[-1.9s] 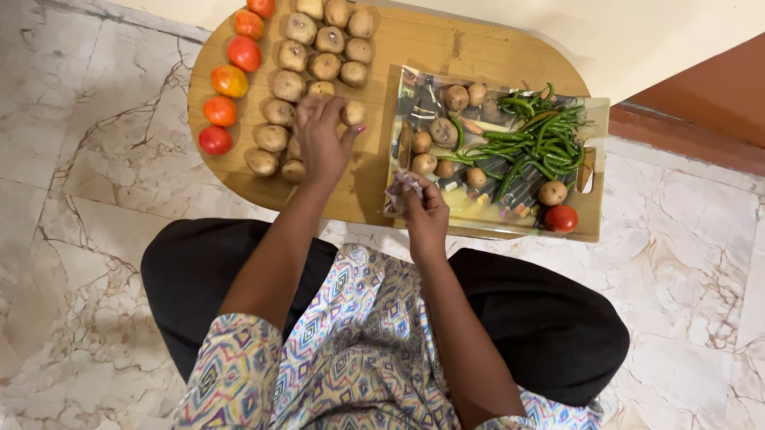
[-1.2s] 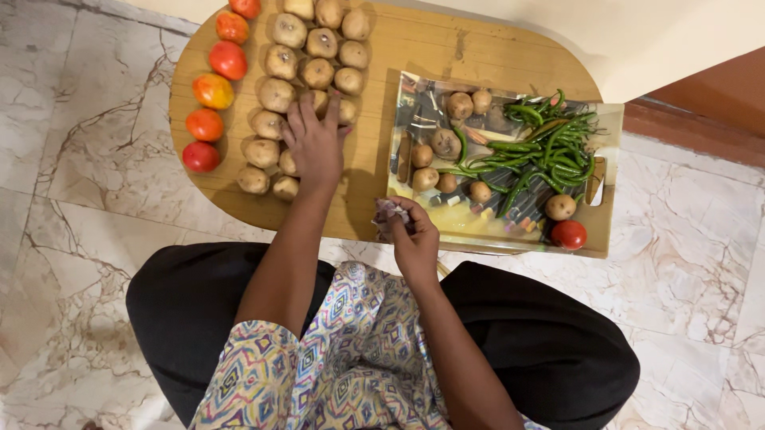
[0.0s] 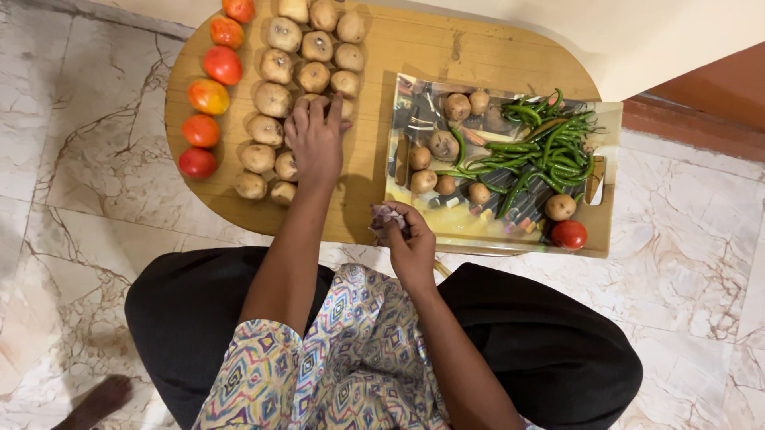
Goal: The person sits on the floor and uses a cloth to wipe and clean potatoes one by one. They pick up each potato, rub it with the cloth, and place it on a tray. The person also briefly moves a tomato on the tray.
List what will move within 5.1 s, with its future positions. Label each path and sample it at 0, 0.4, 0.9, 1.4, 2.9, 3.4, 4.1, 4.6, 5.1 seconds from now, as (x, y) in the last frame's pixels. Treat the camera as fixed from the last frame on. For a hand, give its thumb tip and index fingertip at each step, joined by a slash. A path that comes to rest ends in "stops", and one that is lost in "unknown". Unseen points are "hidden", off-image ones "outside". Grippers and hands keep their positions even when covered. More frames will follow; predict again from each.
small purple patterned cloth: (386, 221) (388, 223) (457, 210) (457, 212) (386, 209) (388, 229) (399, 221) (400, 219) (372, 228)
small pale potato: (345, 109) (345, 110) (333, 101) stops
potato with white spots: (423, 182) (423, 182) (427, 187) (429, 189) (379, 242) (371, 239) (382, 233) stops
left hand: (348, 123)/(338, 94) (349, 124)/(336, 97) (434, 191)/(433, 156) (423, 204)/(430, 173) (374, 252)/(376, 231) (377, 252)/(373, 226) (383, 248)/(382, 234) (381, 250)/(380, 228) (382, 243)/(364, 201)
right hand: (389, 219)/(384, 205) (390, 219)/(386, 207) (466, 207)/(472, 196) (468, 207)/(474, 198) (387, 234)/(381, 208) (392, 228)/(383, 205) (399, 221)/(395, 202) (385, 222)/(392, 195) (393, 225)/(388, 195)

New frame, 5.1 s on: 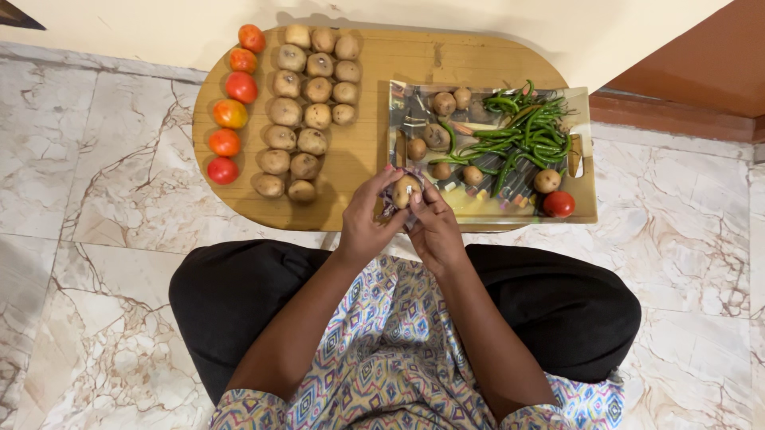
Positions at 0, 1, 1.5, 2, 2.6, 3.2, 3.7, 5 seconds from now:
small purple patterned cloth: (397, 201) (417, 208) (418, 210) (416, 208) (412, 192) (428, 192) (424, 193) (413, 210)
left hand: (408, 209)/(391, 168) (406, 202)/(399, 177) (408, 205)/(400, 183) (408, 204)/(393, 179) (407, 203)/(385, 176) (404, 206)/(403, 168) stops
right hand: (416, 194)/(408, 172) (429, 186)/(416, 169) (425, 187)/(415, 169) (424, 192)/(419, 175) (394, 213)/(407, 171) (406, 200)/(421, 165) (407, 204)/(420, 170) (421, 193)/(414, 185)

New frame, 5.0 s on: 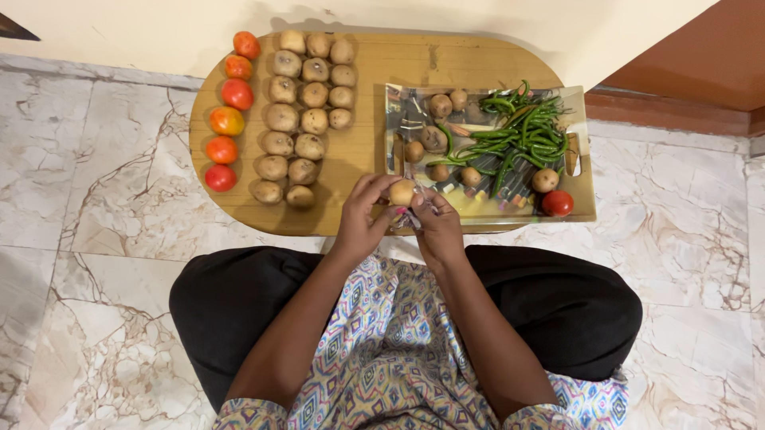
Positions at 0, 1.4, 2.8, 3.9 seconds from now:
small purple patterned cloth: (412, 213) (409, 217) (415, 206) (442, 175)
right hand: (419, 195)/(413, 187) (424, 192)/(406, 192) (430, 187)/(411, 175) (452, 179)/(446, 160)

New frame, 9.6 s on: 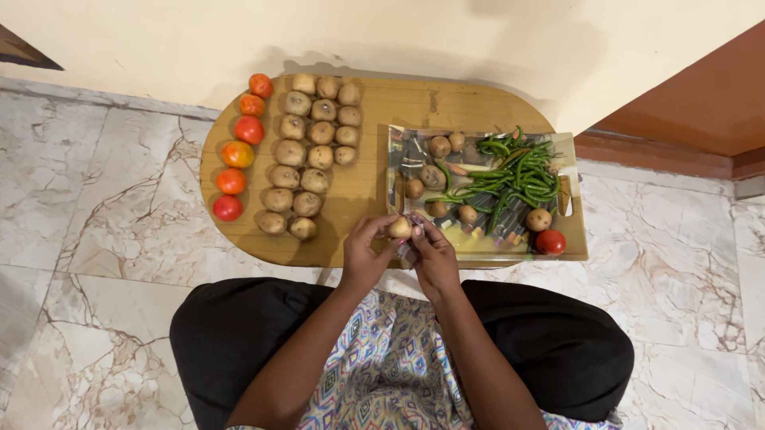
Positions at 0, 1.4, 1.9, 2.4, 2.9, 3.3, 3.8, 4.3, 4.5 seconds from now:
small purple patterned cloth: (410, 245) (410, 246) (409, 256) (412, 258) (411, 250) (416, 244) (414, 246) (410, 260) (405, 261)
left hand: (401, 240)/(396, 215) (401, 247)/(393, 218) (401, 252)/(396, 223) (407, 254)/(409, 233) (404, 249)/(403, 220) (410, 242)/(405, 220) (409, 245)/(398, 214) (407, 251)/(404, 223) (403, 241)/(402, 220)

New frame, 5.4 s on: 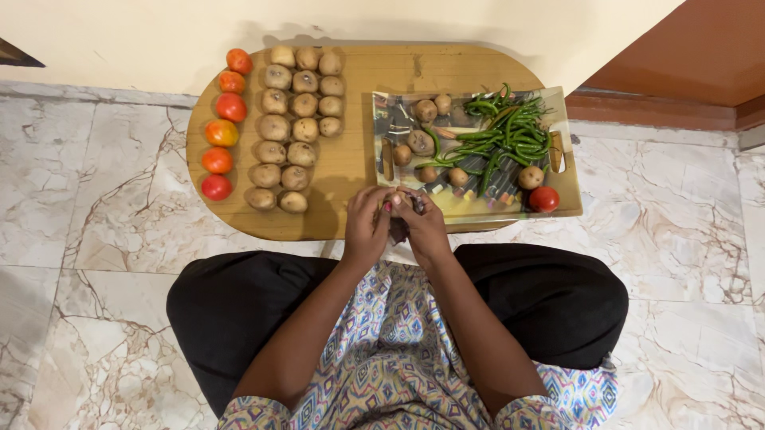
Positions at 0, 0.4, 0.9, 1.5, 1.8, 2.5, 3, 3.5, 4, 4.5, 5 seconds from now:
small purple patterned cloth: (402, 222) (403, 220) (396, 215) (404, 213) (404, 214) (405, 218) (424, 204) (420, 213) (432, 204) (432, 206) (406, 205)
potato with white spots: (396, 202) (397, 205) (364, 175) (333, 157) stops
round brown potato: (531, 177) (531, 177) (531, 177) (531, 177) (531, 177) (531, 177) (531, 177) (531, 177) (530, 178) (434, 170) (389, 214)
left hand: (388, 205)/(391, 188) (399, 220)/(399, 191) (370, 184)/(364, 164) (333, 166)/(333, 147) (329, 158)/(330, 142) (336, 161)/(332, 143) (375, 161)/(369, 140) (523, 201)/(544, 182) (509, 196)/(536, 175) (439, 184)/(434, 154) (388, 225)/(382, 205)
right hand: (400, 196)/(398, 188) (403, 197)/(398, 187) (406, 198)/(399, 185) (408, 199)/(401, 193) (405, 201)/(400, 195) (407, 214)/(421, 198) (413, 204)/(423, 191) (432, 212)/(424, 204) (448, 209)/(440, 203) (436, 193)/(442, 191) (413, 200)/(403, 191)

